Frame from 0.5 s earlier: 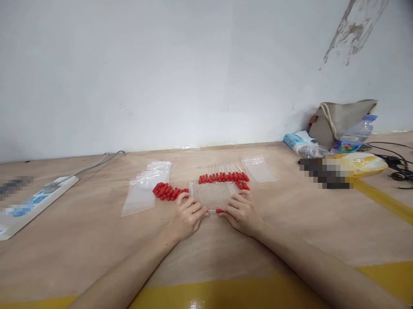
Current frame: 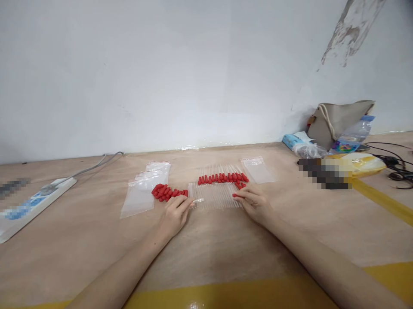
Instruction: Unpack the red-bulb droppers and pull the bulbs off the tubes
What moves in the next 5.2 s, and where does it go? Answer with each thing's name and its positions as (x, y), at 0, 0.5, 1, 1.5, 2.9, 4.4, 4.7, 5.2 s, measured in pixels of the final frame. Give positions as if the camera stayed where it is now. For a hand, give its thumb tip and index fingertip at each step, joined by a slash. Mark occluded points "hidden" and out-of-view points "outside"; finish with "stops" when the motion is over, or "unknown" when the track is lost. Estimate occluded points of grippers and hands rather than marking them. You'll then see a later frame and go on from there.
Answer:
red rubber bulb: (237, 196) (254, 178) (243, 184) hidden hidden hidden hidden hidden
clear dropper tube: (193, 202) (189, 194) (194, 194) hidden hidden hidden hidden hidden
red rubber bulb: hidden hidden hidden hidden (222, 211) (250, 186) stops
clear dropper tube: hidden hidden hidden hidden (206, 210) (195, 194) hidden hidden
left hand: (191, 204)/(196, 199) (190, 193)/(194, 195) (200, 202)/(201, 197) (202, 215)/(203, 195) (208, 211)/(212, 209) (205, 207)/(207, 196) (204, 209)/(206, 196) (200, 205)/(203, 196)
right hand: (238, 198)/(233, 195) (253, 180)/(253, 179) (241, 185)/(241, 185) (247, 177)/(247, 177) (222, 212)/(221, 208) (250, 185)/(248, 186) (251, 180)/(250, 180) (244, 175)/(249, 179)

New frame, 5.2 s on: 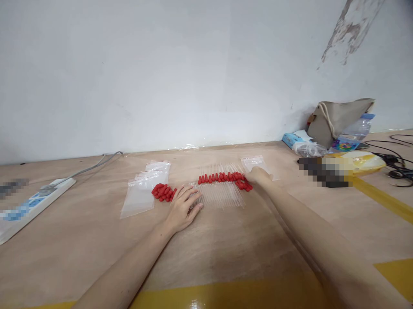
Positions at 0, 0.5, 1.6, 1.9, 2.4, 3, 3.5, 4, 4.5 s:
red rubber bulb: (250, 175) (228, 196) (222, 214) (222, 214) (222, 214) (237, 209) (254, 174) (248, 182) hidden
clear dropper tube: hidden (210, 195) (206, 213) (205, 213) (207, 214) (201, 206) (192, 191) (196, 194) hidden
left hand: (200, 204)/(203, 195) (202, 205)/(205, 190) (206, 212)/(210, 212) (206, 212)/(210, 213) (206, 213)/(209, 213) (198, 209)/(204, 208) (191, 194)/(196, 192) (207, 204)/(208, 197) (210, 213)/(212, 194)
right hand: (244, 174)/(249, 178) (229, 197)/(227, 194) (227, 213)/(225, 215) (228, 213)/(226, 215) (229, 214)/(226, 215) (236, 212)/(235, 213) (257, 177)/(258, 171) (247, 182)/(248, 184) (249, 172)/(249, 174)

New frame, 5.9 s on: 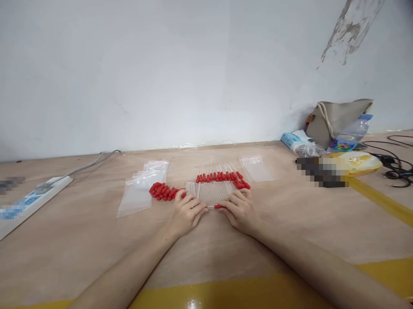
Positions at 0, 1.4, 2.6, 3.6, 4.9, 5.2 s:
red rubber bulb: (219, 206) (245, 180) hidden hidden hidden hidden
clear dropper tube: (203, 208) (194, 194) hidden hidden hidden hidden
red rubber bulb: hidden hidden (238, 165) (223, 207) (243, 192) (242, 194)
clear dropper tube: hidden hidden (227, 156) (207, 207) (199, 195) hidden
left hand: (206, 208)/(208, 207) (201, 198)/(200, 194) (198, 200)/(198, 191) (206, 209)/(207, 209) (208, 198)/(208, 193) (211, 204)/(208, 191)
right hand: (222, 207)/(219, 205) (244, 178)/(245, 179) (238, 166)/(240, 169) (227, 206)/(225, 208) (244, 196)/(246, 197) (245, 186)/(247, 191)

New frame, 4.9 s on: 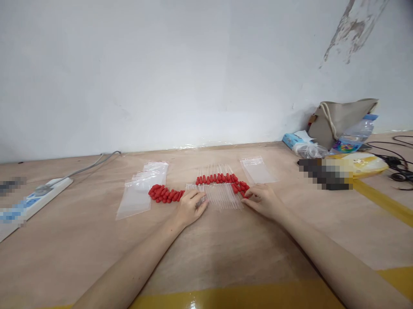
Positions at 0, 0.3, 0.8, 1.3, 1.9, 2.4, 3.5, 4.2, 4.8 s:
red rubber bulb: hidden hidden (235, 177) (236, 174) (225, 207) (225, 212) (247, 196) (243, 196) hidden
clear dropper tube: hidden hidden (229, 170) (223, 163) (209, 207) (209, 211) (197, 195) hidden hidden
left hand: (207, 201)/(207, 195) (210, 207)/(208, 194) (208, 210)/(211, 197) (203, 202)/(206, 186) (211, 209)/(214, 206) (210, 211)/(211, 212) (197, 194)/(201, 195) (213, 209)/(215, 193) (212, 209)/(214, 196)
right hand: (245, 199)/(247, 199) (246, 188)/(247, 193) (232, 175)/(238, 183) (237, 176)/(238, 178) (227, 209)/(225, 206) (228, 213)/(225, 214) (248, 200)/(254, 200) (245, 195)/(250, 198) (235, 178)/(237, 181)

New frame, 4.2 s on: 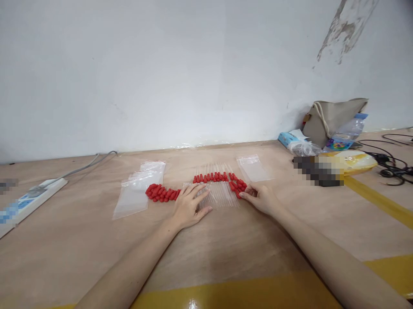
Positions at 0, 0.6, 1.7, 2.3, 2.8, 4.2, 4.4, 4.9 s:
red rubber bulb: hidden (233, 176) (224, 205) (224, 209) (229, 209) (249, 190) stops
clear dropper tube: hidden hidden (207, 206) (207, 209) (209, 209) (200, 196) hidden hidden
left hand: (210, 207)/(212, 192) (209, 207)/(211, 194) (210, 209)/(214, 205) (209, 210)/(212, 209) (206, 209)/(209, 207) (209, 202)/(211, 196) stops
right hand: (241, 193)/(247, 196) (232, 177)/(233, 179) (227, 207)/(225, 204) (225, 210)/(229, 212) (230, 210)/(229, 210) (248, 192)/(250, 191) (250, 188)/(249, 190) (239, 174)/(242, 177)

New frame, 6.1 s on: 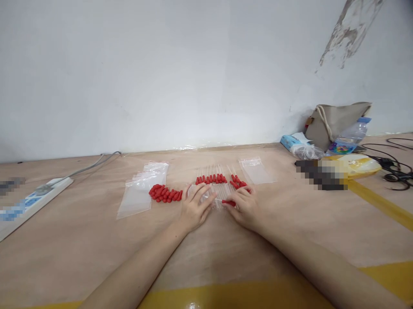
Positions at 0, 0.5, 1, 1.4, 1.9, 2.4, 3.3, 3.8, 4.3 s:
red rubber bulb: (228, 203) (223, 210) (225, 212) (248, 182) (255, 187) (249, 191) hidden hidden hidden
clear dropper tube: (212, 198) (207, 209) (209, 211) (197, 196) (197, 194) hidden hidden hidden hidden
red rubber bulb: hidden hidden hidden hidden hidden hidden (238, 172) (233, 205) (226, 213)
clear dropper tube: hidden hidden hidden hidden hidden hidden (233, 164) (216, 205) (210, 213)
left hand: (211, 203)/(217, 194) (214, 209)/(214, 209) (214, 210)/(214, 211) (197, 198)/(204, 191) (198, 192)/(202, 193) (215, 209)/(212, 194) (209, 210)/(211, 194) (208, 205)/(212, 193) (213, 213)/(216, 213)
right hand: (226, 203)/(228, 204) (223, 211)/(226, 212) (225, 213)/(225, 215) (249, 186)/(245, 182) (254, 186)/(257, 187) (249, 190)/(250, 193) (235, 168)/(239, 174) (231, 205)/(232, 206) (228, 212)/(231, 215)

